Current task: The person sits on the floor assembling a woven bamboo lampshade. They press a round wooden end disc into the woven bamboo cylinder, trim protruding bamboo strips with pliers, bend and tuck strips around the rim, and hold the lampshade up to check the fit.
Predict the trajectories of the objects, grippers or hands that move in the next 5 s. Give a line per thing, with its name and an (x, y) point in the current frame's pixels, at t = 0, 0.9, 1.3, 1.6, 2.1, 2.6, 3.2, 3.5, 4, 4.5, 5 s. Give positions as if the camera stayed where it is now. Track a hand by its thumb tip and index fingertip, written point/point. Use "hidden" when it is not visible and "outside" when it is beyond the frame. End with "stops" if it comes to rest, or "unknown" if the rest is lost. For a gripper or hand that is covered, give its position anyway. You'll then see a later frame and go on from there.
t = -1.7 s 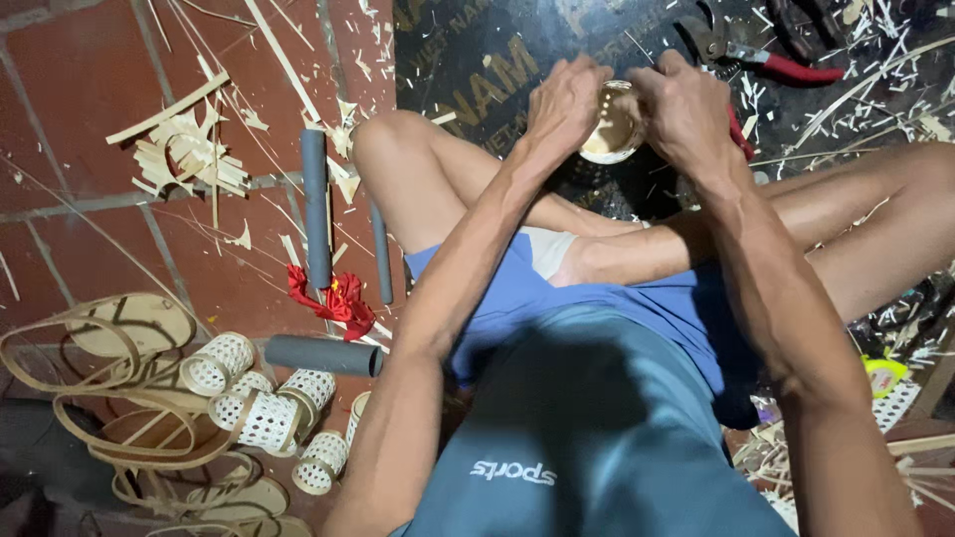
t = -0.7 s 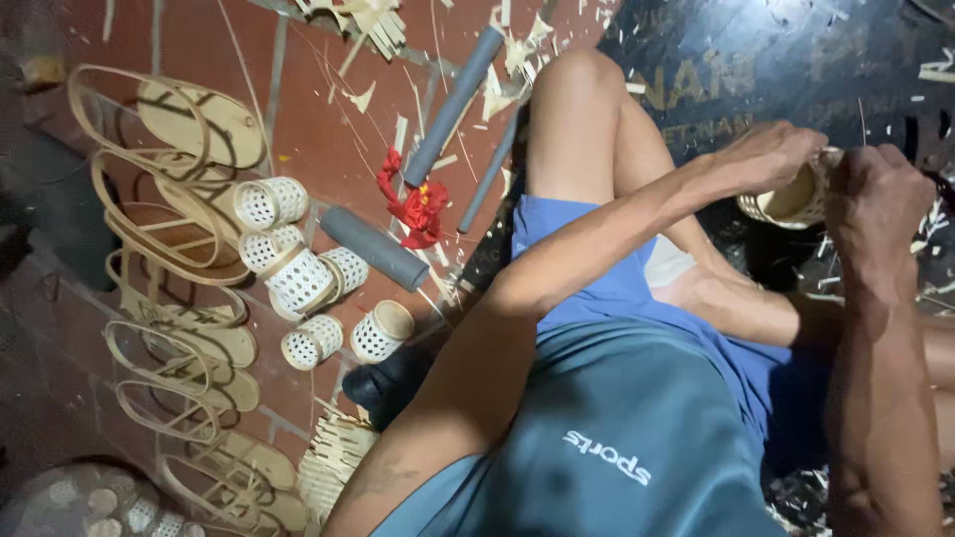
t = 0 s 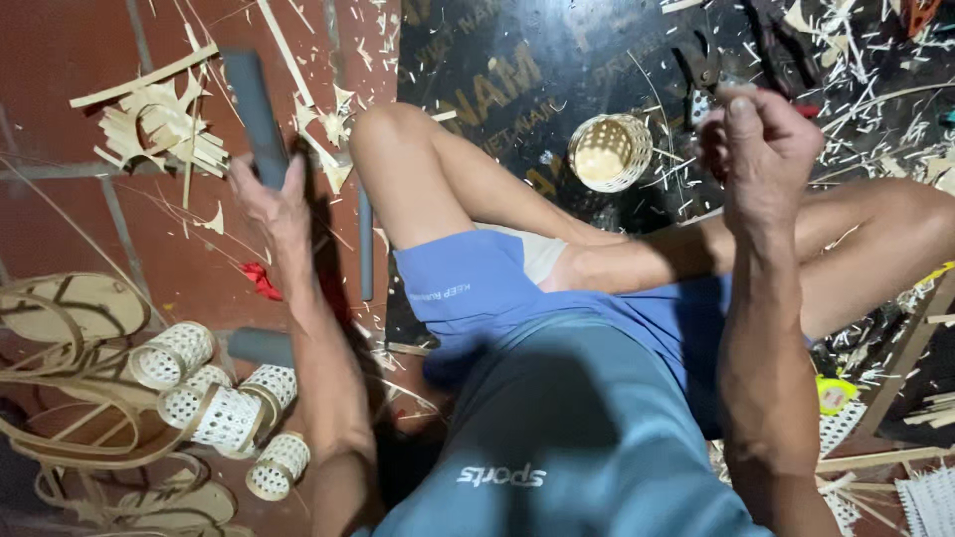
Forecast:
woven bamboo cylinder lampshade: (610, 152) (600, 210) (605, 213) (606, 209) (611, 210) (614, 212) (615, 205) (622, 205) (623, 207) (604, 206) (607, 211)
long gray plastic pipe: (260, 127) (673, 223) (654, 237) (652, 237) (653, 241) (645, 235) (647, 256) (651, 248) (649, 242) (636, 258) (636, 232)
left hand: (299, 156)/(256, 145) (582, 197)/(585, 177) (582, 203)/(582, 188) (586, 197)/(587, 183) (594, 192)/(595, 176) (627, 191)/(626, 180) (595, 191)/(600, 179) (601, 190)/(603, 184) (592, 195)/(603, 167) (602, 188)/(604, 177) (608, 188)/(609, 179)
right hand: (742, 88)/(721, 86) (724, 254)/(704, 237) (683, 267)/(662, 253) (691, 270)/(656, 237) (690, 255)/(660, 239) (689, 258)/(662, 241) (671, 262)/(638, 245) (687, 264)/(656, 254) (685, 251)/(654, 239) (646, 288)/(636, 275) (661, 226)/(635, 217)

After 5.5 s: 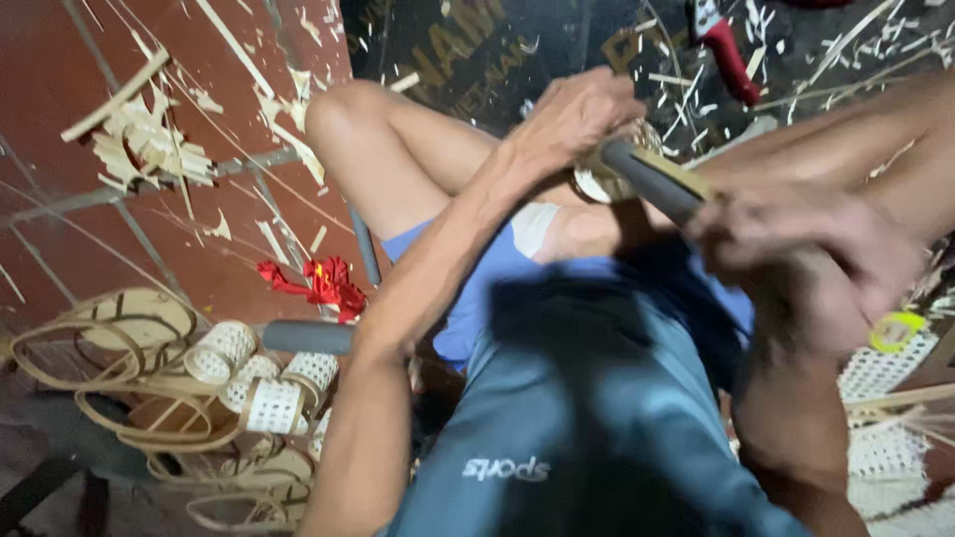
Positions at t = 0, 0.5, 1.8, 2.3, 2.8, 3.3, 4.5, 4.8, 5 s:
woven bamboo cylinder lampshade: (615, 164) (631, 159) (610, 159) (619, 156) (630, 160) (619, 151) (592, 75) (590, 120) (593, 117)
long gray plastic pipe: (689, 201) (690, 197) (664, 211) (700, 184) (674, 202) (860, 219) outside (605, 5) (605, 5)
left hand: (625, 134)/(624, 123) (598, 158)/(606, 133) (584, 147)/(589, 124) (591, 153)/(598, 118) (620, 139)/(634, 115) (607, 121)/(612, 112) (518, 90)/(531, 80) (557, 112)/(555, 101) (561, 124)/(563, 103)
right hand: (796, 261)/(756, 246) (740, 245)/(692, 238) (684, 257)/(653, 245) (779, 232)/(726, 207) (699, 236)/(670, 227) (901, 254)/(830, 223) outside (629, 82)/(627, 76) (625, 99)/(626, 92)

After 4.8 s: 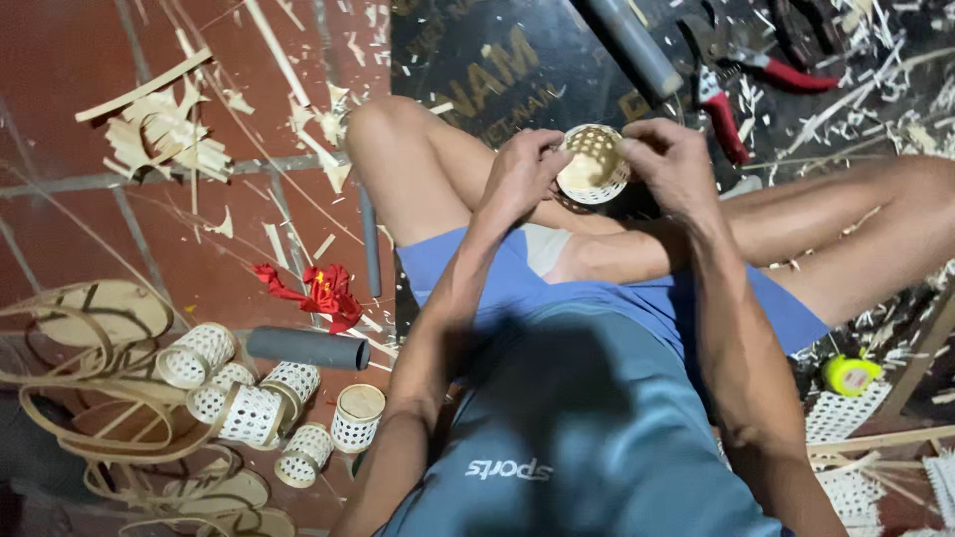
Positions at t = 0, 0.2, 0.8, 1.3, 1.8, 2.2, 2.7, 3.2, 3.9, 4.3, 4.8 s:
woven bamboo cylinder lampshade: (592, 164) (597, 161) (598, 170) (602, 175) (601, 175) (603, 179) (607, 177) (608, 167) (608, 162) stops
left hand: (563, 154)/(562, 145) (566, 165)/(569, 147) (567, 150)/(573, 131) (573, 149)/(582, 132) (590, 142)/(597, 128) (600, 141)/(600, 132) (580, 165)/(576, 157) (582, 195)/(572, 156) (577, 173)/(574, 140) (579, 164)/(577, 147) (566, 171)/(565, 157)
right hand: (631, 135)/(628, 130) (625, 150)/(626, 144) (620, 168)/(640, 149) (614, 160)/(612, 137) (615, 148)/(624, 137) (622, 146)/(631, 145) (630, 149)/(633, 139) (619, 198)/(634, 155) (638, 170)/(636, 162) (644, 158)/(643, 153) (678, 137)/(676, 130)

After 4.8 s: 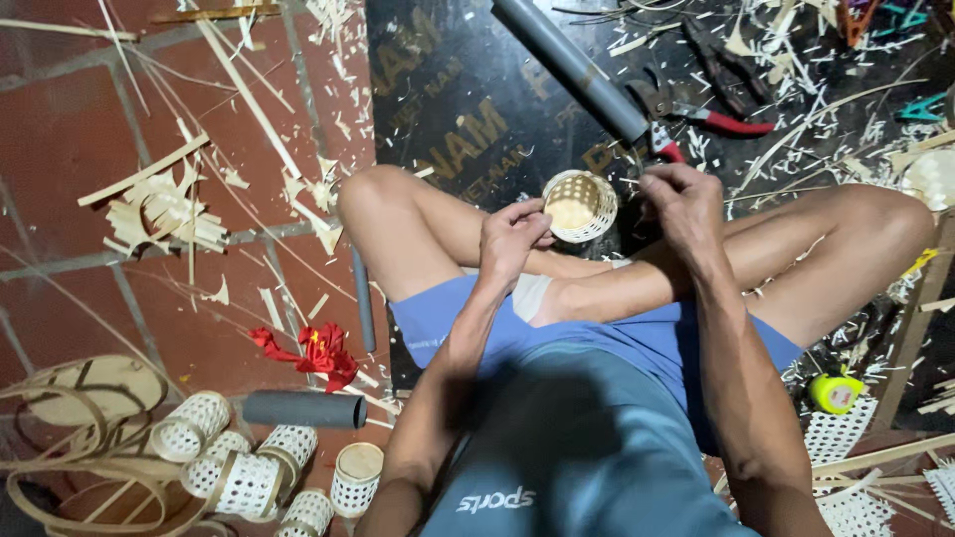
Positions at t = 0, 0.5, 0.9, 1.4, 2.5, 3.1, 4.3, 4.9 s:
long gray plastic pipe: (570, 69) (570, 69) (570, 69) (563, 71) (485, 125) (484, 122) (493, 120) (493, 120)
red-handled pruning shears: (679, 124) (679, 124) (679, 124) (679, 124) (679, 124) (679, 124) (713, 104) (723, 208)
curved flexible bamboo strip: hidden hidden hidden hidden hidden outside (619, 163) (527, 77)
left hand: (546, 217)/(544, 204) (536, 226)/(533, 215) (526, 224)/(529, 216) (583, 99)/(599, 75) (515, 144)/(520, 98) (541, 128)/(527, 87) (507, 90)/(524, 82) (542, 138)/(547, 128)
right hand: (645, 180)/(642, 174) (642, 23)/(642, 16) outside outside outside outside (699, 125)/(695, 110) (681, 216)/(714, 145)

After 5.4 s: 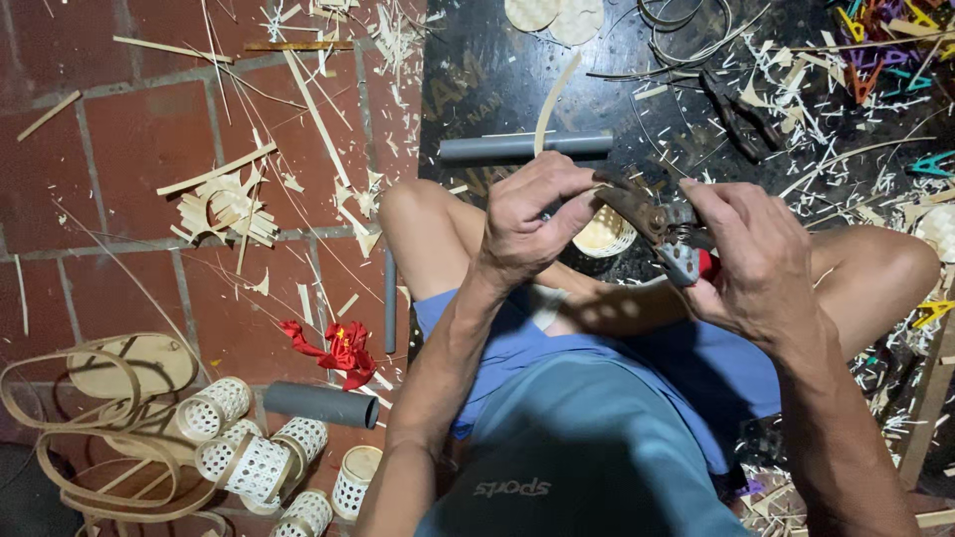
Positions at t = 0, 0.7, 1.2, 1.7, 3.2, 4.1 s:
red-handled pruning shears: (679, 246) (684, 242) (705, 180) (696, 174) stops
curved flexible bamboo strip: (546, 116) (534, 131) (602, 172) (654, 233) (685, 266) (619, 227)
left hand: (595, 196)/(595, 179) (589, 195)/(588, 186) (419, 170)/(444, 179) (471, 213)/(495, 224) (565, 205)/(584, 192) (586, 301)/(600, 289)
right hand: (683, 256)/(689, 183) (687, 242)/(690, 236) (685, 176)/(713, 136) (842, 222)/(778, 221) (848, 280)/(810, 277) (652, 305)/(634, 271)

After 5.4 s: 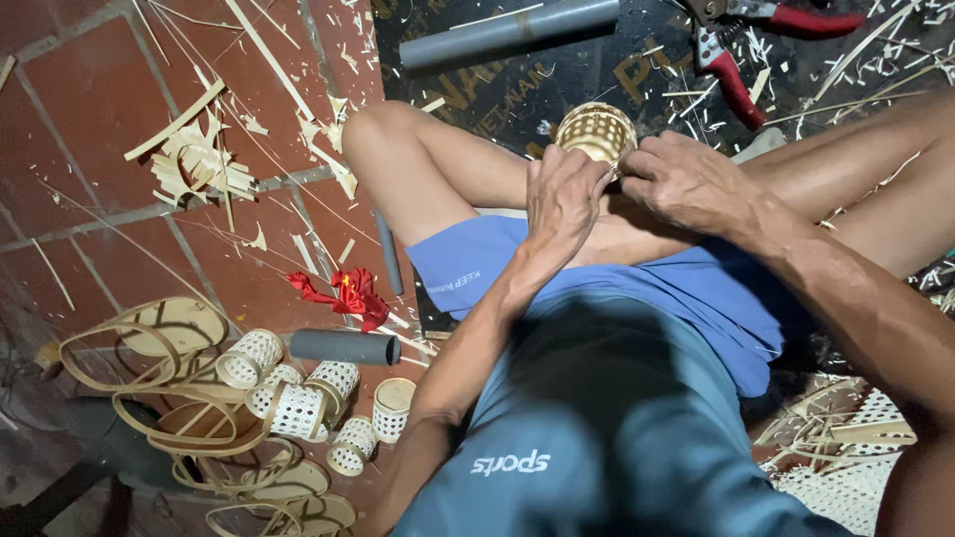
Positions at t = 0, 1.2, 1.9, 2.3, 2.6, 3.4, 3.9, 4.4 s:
woven bamboo cylinder lampshade: (595, 140) (586, 143) (587, 144) (589, 144) (588, 146) (590, 148) (584, 151) (562, 183)
curved flexible bamboo strip: (600, 107) (590, 108) (600, 109) (602, 109) (601, 109) (600, 112) (599, 112) (568, 134)
left hand: (609, 179)/(609, 172) (574, 199)/(587, 182) (585, 190)/(575, 184) (584, 191)/(588, 184) (581, 196)/(595, 183) (583, 197)/(585, 190) (583, 198)/(598, 185) (570, 229)/(588, 210)
right hand: (646, 198)/(638, 189) (635, 197)/(619, 184) (602, 192)/(607, 183) (627, 185)/(611, 176) (620, 187)/(614, 175) (610, 188)/(612, 180) (616, 162)/(622, 143) (598, 130)/(603, 114)

